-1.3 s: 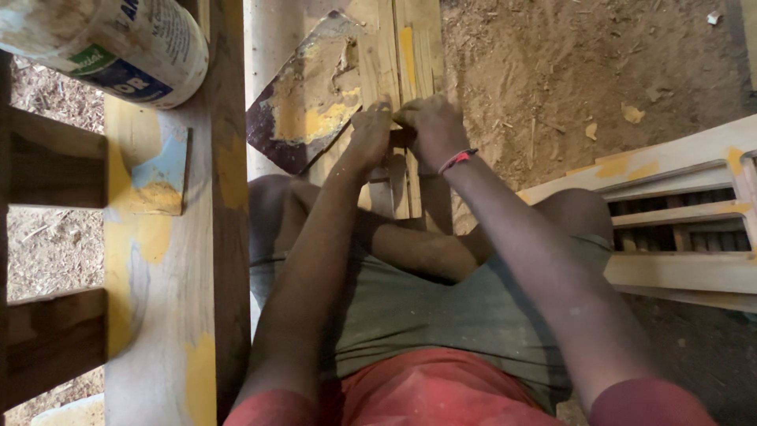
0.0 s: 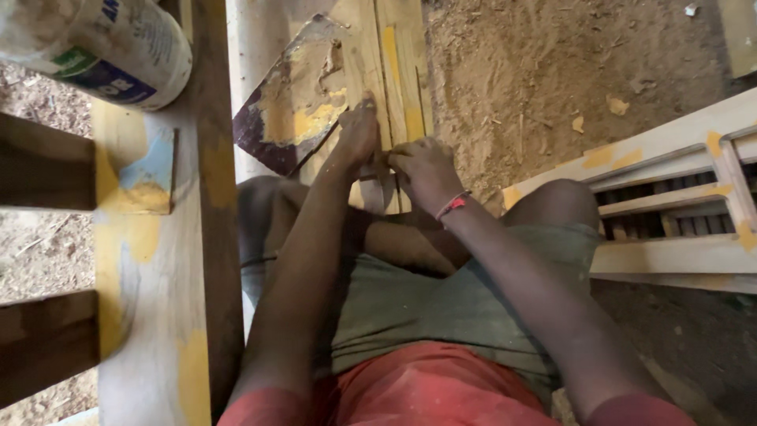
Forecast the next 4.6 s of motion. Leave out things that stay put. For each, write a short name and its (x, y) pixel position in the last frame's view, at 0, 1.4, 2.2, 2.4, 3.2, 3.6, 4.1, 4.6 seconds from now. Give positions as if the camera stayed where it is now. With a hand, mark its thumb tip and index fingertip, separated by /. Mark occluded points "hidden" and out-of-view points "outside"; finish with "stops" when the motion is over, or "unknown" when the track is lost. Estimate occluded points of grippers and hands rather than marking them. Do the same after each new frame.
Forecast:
short wooden slat: (368, 99) (369, 101) (361, 106) (364, 108) (361, 111) stops
orange scraper with sandpaper scrap: (389, 155) (419, 194) (420, 194) (422, 193) (427, 185) stops
left hand: (365, 92)/(353, 115) (376, 104)/(381, 109) (351, 92)/(374, 121) (348, 98)/(364, 113) (376, 183)/(370, 166) (376, 192)/(377, 166) (379, 193)/(375, 187) (376, 199)/(377, 186)
right hand: (402, 173)/(389, 163) (437, 200)/(424, 190) (438, 197)/(427, 188) (438, 199)/(427, 189) (446, 193)/(433, 182) stops

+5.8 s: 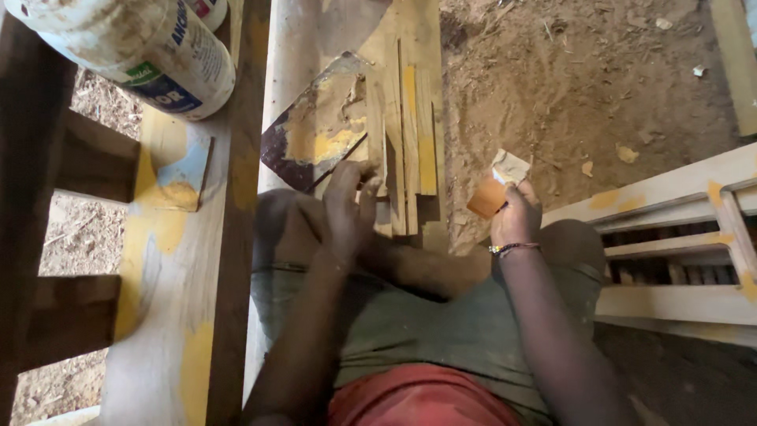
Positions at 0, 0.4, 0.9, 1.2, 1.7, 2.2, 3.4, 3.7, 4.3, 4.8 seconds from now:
short wooden slat: (376, 136) (378, 129) (379, 128) (378, 126) (377, 122) (374, 121) (377, 119) (381, 117) (383, 123) (383, 123)
orange scraper with sandpaper scrap: (496, 186) (489, 186) (485, 188) (484, 188) (427, 150) (389, 129) (398, 138) (399, 148) (401, 168) (401, 208)
left hand: (378, 181)/(375, 169) (400, 200)/(378, 162) (399, 192)/(382, 163) (388, 166)/(366, 139) (381, 127)/(372, 121) (381, 127)/(380, 118) (386, 125)/(386, 131) (387, 126)/(386, 130) (385, 128)/(387, 137) (391, 122)/(393, 122)
right hand: (509, 185)/(506, 166) (501, 184)/(497, 165) (496, 186)/(491, 169) (493, 184)/(488, 169) (442, 159)/(424, 148) (397, 147)/(392, 126) (401, 152)/(393, 137) (406, 161)/(399, 149) (404, 183)/(398, 175) (407, 228)/(400, 213)

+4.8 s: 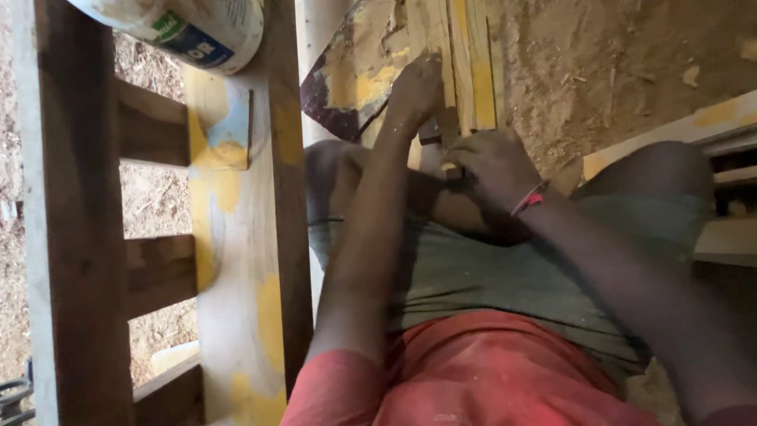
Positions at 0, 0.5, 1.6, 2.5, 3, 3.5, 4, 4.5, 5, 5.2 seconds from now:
orange scraper with sandpaper scrap: (451, 155) (460, 112) (477, 98) (472, 102) (471, 103) (474, 104) (483, 105) (475, 102) stops
left hand: (434, 58)/(435, 59) (431, 73)/(431, 70) (433, 74)/(430, 80) (432, 75)/(430, 84) (431, 75)/(428, 81) (436, 70)/(430, 81) (443, 113)/(431, 91) (435, 131)/(430, 105) stops
right hand: (458, 177)/(450, 161) (467, 126)/(464, 110) (503, 116)/(484, 95) (482, 112)/(474, 100) (482, 118)/(475, 102) (495, 118)/(478, 103) (507, 117)/(489, 99) (499, 117)/(479, 98) stops

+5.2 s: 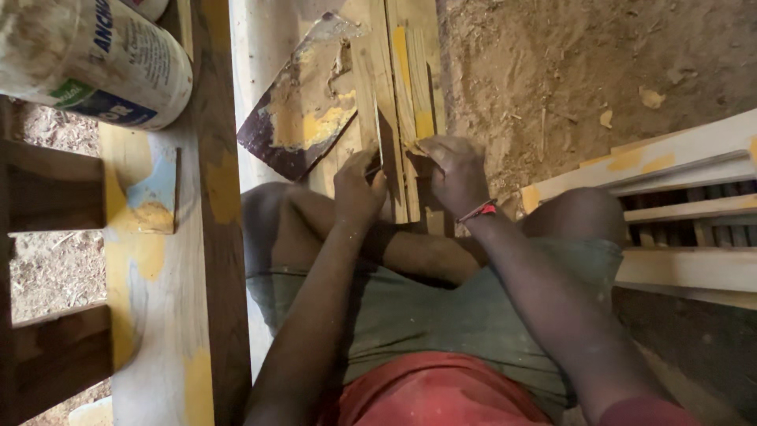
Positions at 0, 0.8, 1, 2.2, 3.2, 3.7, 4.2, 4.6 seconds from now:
orange scraper with sandpaper scrap: (418, 147) (414, 148) (413, 147) (396, 120) (386, 115) (386, 120) (387, 122) (386, 127)
right hand: (444, 163)/(421, 145) (439, 159)/(419, 146) (437, 160)/(418, 145) (414, 125)/(401, 115) (402, 128)/(385, 112) (399, 132)/(387, 116) (401, 142)/(387, 121) (396, 145)/(385, 125)

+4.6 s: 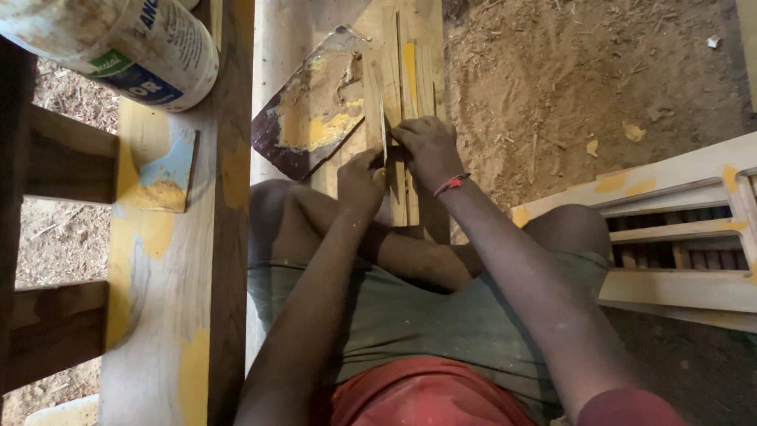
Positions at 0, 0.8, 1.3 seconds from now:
left hand: (381, 171)/(379, 150) (380, 165)/(378, 142) (394, 156)/(395, 153)
right hand: (402, 150)/(394, 130) (403, 155)/(392, 135) (399, 157)/(404, 145)

